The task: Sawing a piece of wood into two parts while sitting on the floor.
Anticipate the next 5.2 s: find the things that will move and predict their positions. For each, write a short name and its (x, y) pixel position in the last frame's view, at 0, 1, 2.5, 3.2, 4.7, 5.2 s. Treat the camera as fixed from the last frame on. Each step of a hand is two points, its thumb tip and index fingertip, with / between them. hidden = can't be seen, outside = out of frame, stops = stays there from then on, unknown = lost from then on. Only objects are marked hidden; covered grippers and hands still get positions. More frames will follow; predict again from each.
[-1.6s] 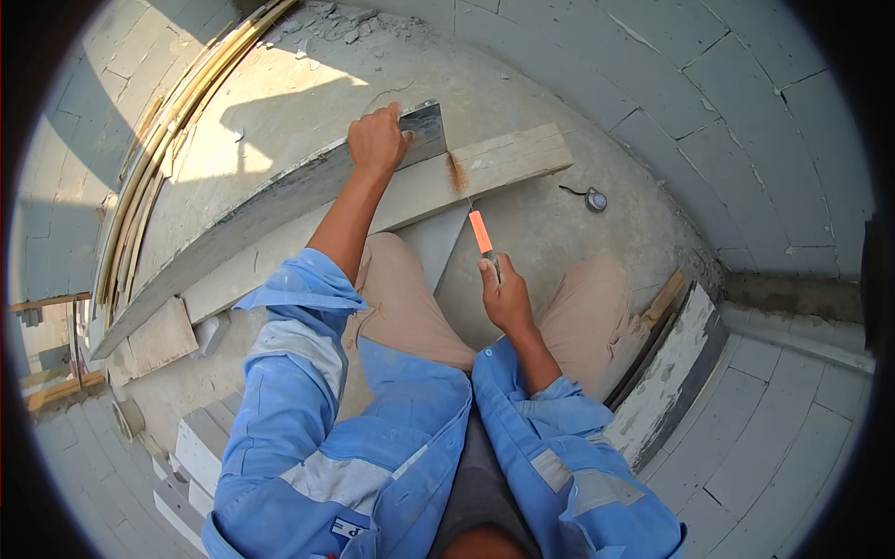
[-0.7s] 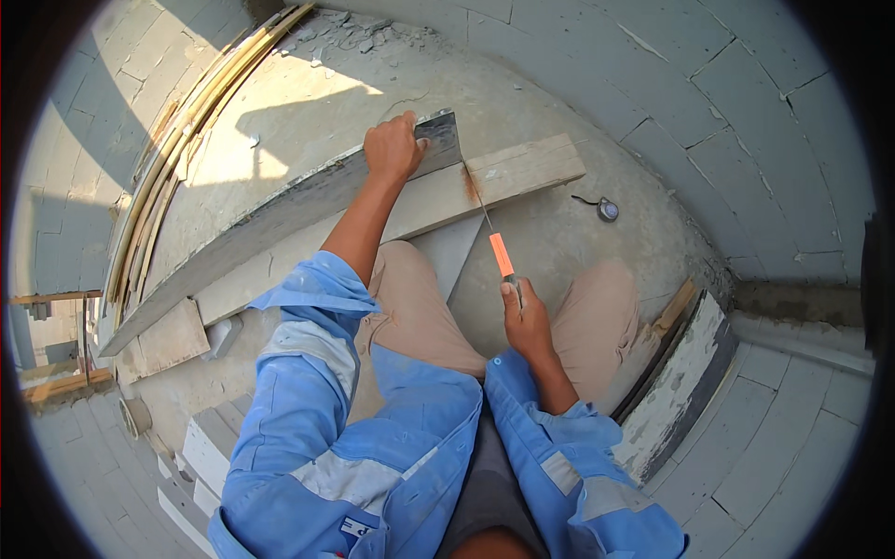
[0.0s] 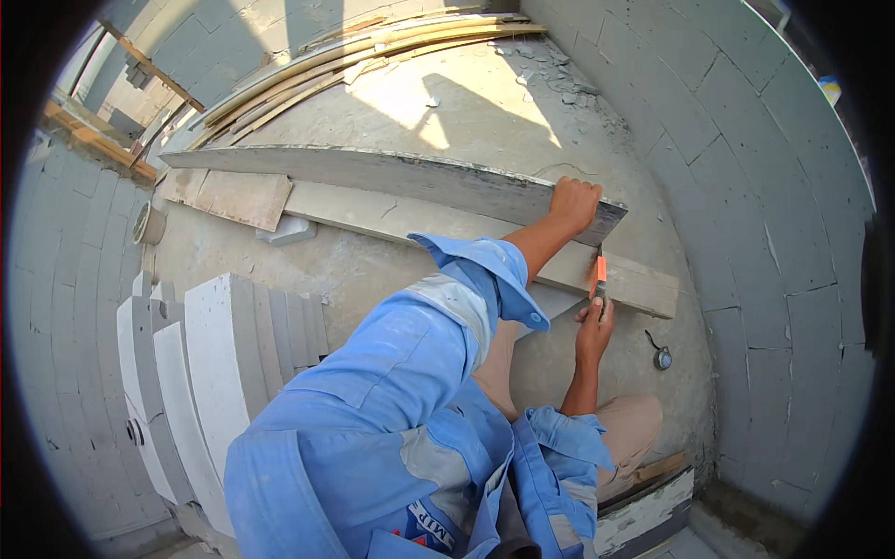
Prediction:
hand saw with orange handle: (600, 268) (599, 307) (602, 266) (596, 279) (602, 269) (604, 265)
left hand: (590, 208)/(590, 198) (599, 198)/(597, 195) (585, 212)/(583, 189) (575, 210)/(565, 185) (592, 215)/(579, 191) (587, 216)/(575, 192)
right hand: (599, 296)/(594, 291) (604, 338)/(593, 344) (593, 290)/(596, 290) (586, 307)/(589, 305) (592, 293)/(598, 293) (593, 290)/(600, 288)

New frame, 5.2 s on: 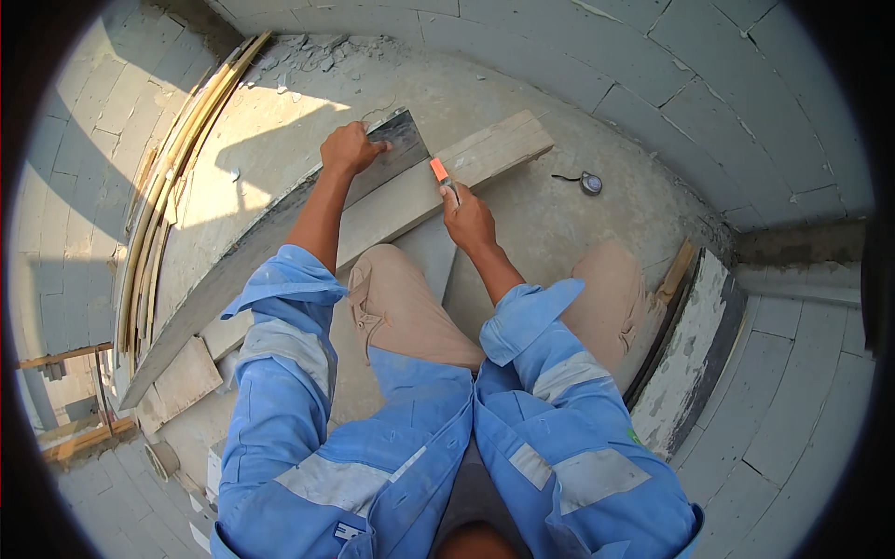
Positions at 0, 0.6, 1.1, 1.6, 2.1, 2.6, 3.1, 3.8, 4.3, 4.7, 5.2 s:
hand saw with orange handle: (439, 169) (438, 171) (440, 166) (442, 175) (447, 191) (459, 219) (473, 244) (442, 178) (449, 203) (471, 251) (465, 242)
right hand: (449, 198)/(458, 188) (447, 196)/(453, 188) (449, 190)/(458, 185) (451, 211)/(460, 199) (460, 229)/(468, 213) (473, 259)/(482, 237) (484, 284)/(492, 258) (450, 216)/(462, 200) (458, 239)/(468, 224) (483, 285)/(491, 264) (475, 274)/(482, 254)

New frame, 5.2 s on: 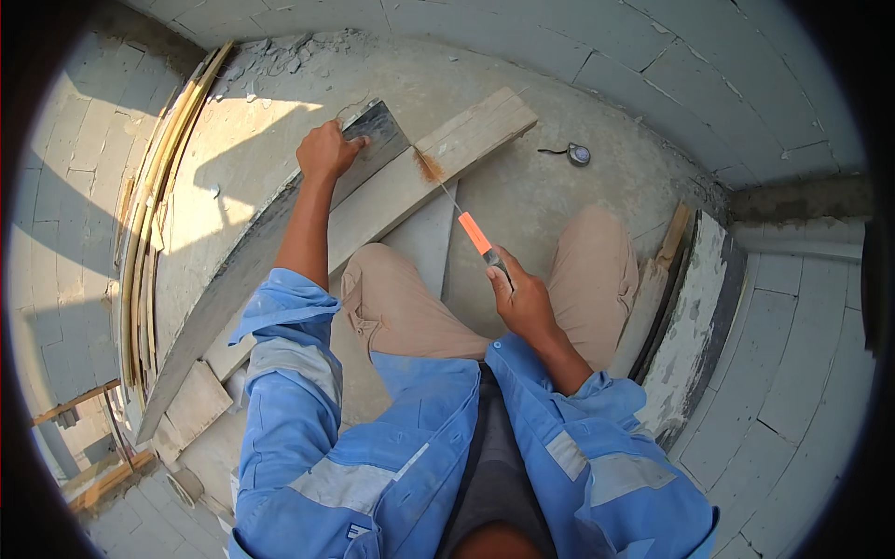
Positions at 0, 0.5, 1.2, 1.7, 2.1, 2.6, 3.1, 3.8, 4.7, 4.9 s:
hand saw with orange handle: (471, 228) (456, 209) (488, 236) (476, 242) (442, 181) (440, 160) (439, 158) (455, 203) (440, 155) (437, 192)
left hand: (367, 145)/(341, 137) (363, 141)/(338, 128) (368, 140)/(341, 127) (368, 143)/(341, 131) (374, 143)/(346, 126) (379, 138)/(352, 122) (381, 137)/(356, 122) (368, 145)/(343, 130) (386, 136)/(360, 118) (362, 144)/(335, 127)
right hand: (484, 260)/(489, 239) (473, 242)/(477, 225) (503, 270)/(507, 247) (490, 275)/(497, 251) (460, 211)/(467, 197) (452, 186)/(460, 177) (449, 184)/(459, 177) (469, 236)/(477, 217) (448, 186)/(460, 172) (455, 220)/(466, 202)

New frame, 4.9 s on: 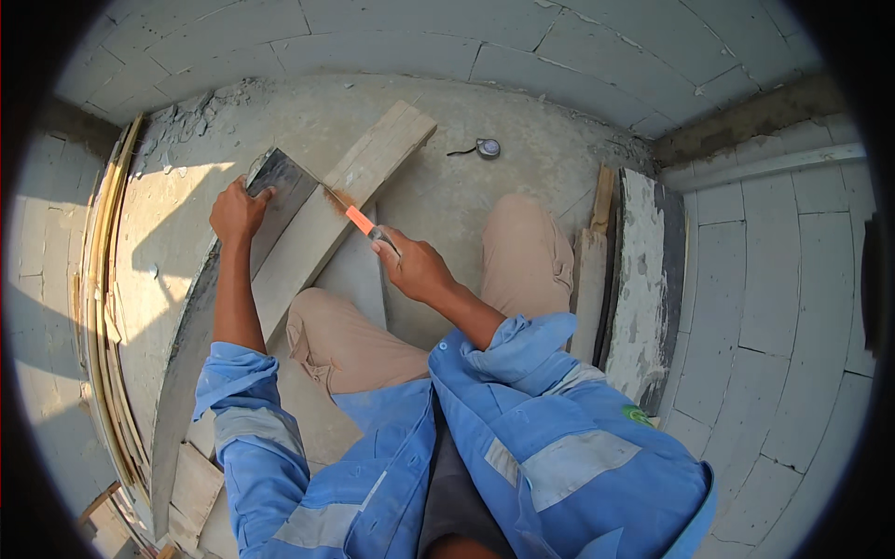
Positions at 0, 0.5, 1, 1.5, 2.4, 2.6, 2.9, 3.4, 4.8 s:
hand saw with orange handle: (358, 218) (351, 193) (342, 180) (343, 179) (396, 239) (346, 179) (408, 249) (405, 254) (350, 180)
left hand: (277, 187)/(249, 175) (280, 178)/(249, 166) (285, 177)/(256, 163) (288, 175)/(260, 163) (282, 185)/(259, 174) (295, 174)/(271, 162) (281, 187)/(257, 176) (281, 188)/(257, 176) (296, 181)/(267, 169)
right hand: (381, 242)/(388, 222) (366, 219)/(374, 204) (354, 198)/(363, 181) (356, 203)/(367, 193) (421, 271)/(423, 251) (362, 196)/(371, 195) (428, 284)/(430, 262) (427, 287)/(429, 264) (358, 197)/(368, 189)

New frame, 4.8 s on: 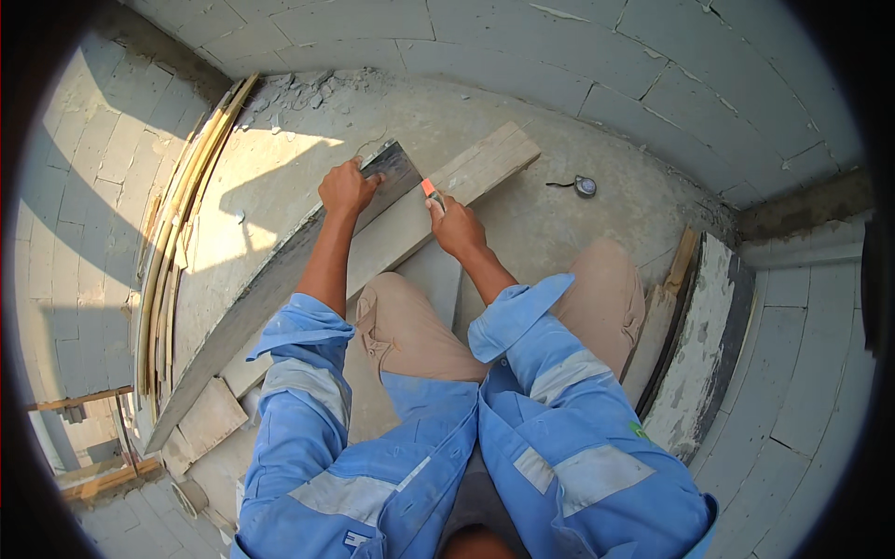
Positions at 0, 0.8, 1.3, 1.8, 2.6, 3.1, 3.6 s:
hand saw with orange handle: (428, 187) (419, 197) (437, 190) (434, 180) (430, 180) (457, 218) (438, 194)
left hand: (378, 179)/(352, 163) (370, 182)/(341, 163) (463, 294)/(440, 275) (418, 345)/(403, 334) (432, 331)/(427, 318) (410, 224)/(424, 237) (402, 214)/(412, 217)
right hand: (434, 204)/(444, 198) (431, 214)/(439, 210) (451, 212)/(449, 212) (445, 190)/(447, 190) (445, 186)/(447, 197) (475, 236)/(476, 240) (456, 210)/(466, 221)

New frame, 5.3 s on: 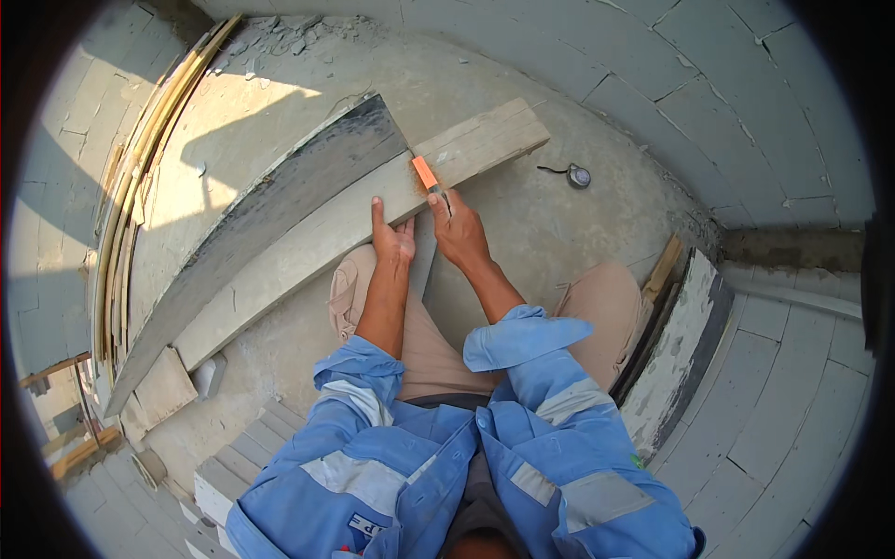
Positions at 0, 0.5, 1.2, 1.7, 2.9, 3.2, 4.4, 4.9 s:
hand saw with orange handle: (424, 172) (423, 170) (440, 234) (431, 209) (467, 277) (438, 189) (430, 181) (429, 174)
right hand: (434, 207)/(441, 205) (439, 203)/(444, 204) (457, 275)/(462, 263) (448, 248)/(455, 243) (475, 319)/(481, 301) (446, 222)/(456, 220) (438, 217)/(449, 214) (436, 209)/(448, 202)

